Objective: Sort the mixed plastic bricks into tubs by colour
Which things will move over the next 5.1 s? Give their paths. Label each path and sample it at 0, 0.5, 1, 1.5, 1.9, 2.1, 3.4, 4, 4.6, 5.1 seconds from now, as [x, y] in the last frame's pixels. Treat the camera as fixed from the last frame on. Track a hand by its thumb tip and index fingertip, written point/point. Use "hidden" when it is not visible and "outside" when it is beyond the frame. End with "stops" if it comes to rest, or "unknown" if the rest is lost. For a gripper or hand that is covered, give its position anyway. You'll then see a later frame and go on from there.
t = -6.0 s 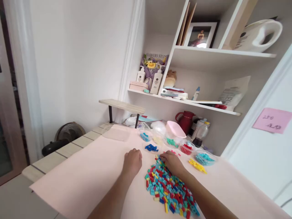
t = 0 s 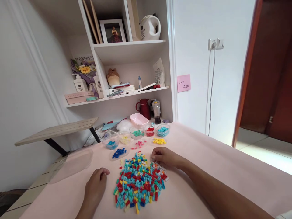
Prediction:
small light blue brick: hidden [155, 151] [157, 149] [157, 152] [159, 155] [160, 155] [161, 156] stops
right hand: [153, 159]/[155, 160] [154, 147]/[157, 150] [155, 149]/[154, 149] [159, 153]/[157, 152] [161, 153]/[159, 154] [163, 158]/[161, 156] [165, 159]/[163, 157] [166, 159]/[162, 157] stops

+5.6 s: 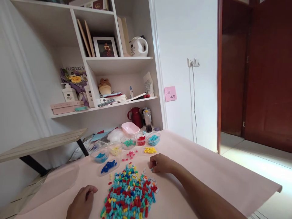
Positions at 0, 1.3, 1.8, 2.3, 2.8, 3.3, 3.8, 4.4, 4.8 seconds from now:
small light blue brick: [151, 169] [149, 138] hidden hidden hidden hidden hidden hidden hidden
right hand: [156, 173]/[152, 170] [151, 141]/[150, 140] [150, 153]/[149, 154] [155, 191]/[150, 194] [153, 170]/[149, 168] [152, 173]/[144, 172] [150, 174]/[145, 172] [148, 171]/[145, 170] [149, 167]/[147, 167]

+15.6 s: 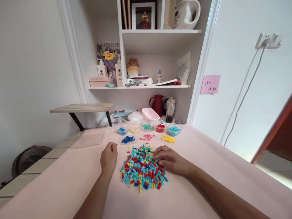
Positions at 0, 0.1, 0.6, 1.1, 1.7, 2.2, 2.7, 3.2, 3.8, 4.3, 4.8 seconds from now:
teal brick: hidden hidden hidden hidden hidden hidden [173, 180] [173, 180] [173, 180] [164, 175] [163, 176]
right hand: [159, 165]/[154, 161] [159, 170]/[154, 164] [159, 162]/[156, 163] [156, 169]/[155, 168] [161, 165]/[154, 155] [153, 180]/[144, 171] [157, 164]/[151, 146] [177, 160]/[171, 152] [168, 150]/[166, 151] [174, 173]/[166, 171] [170, 158]/[166, 156]

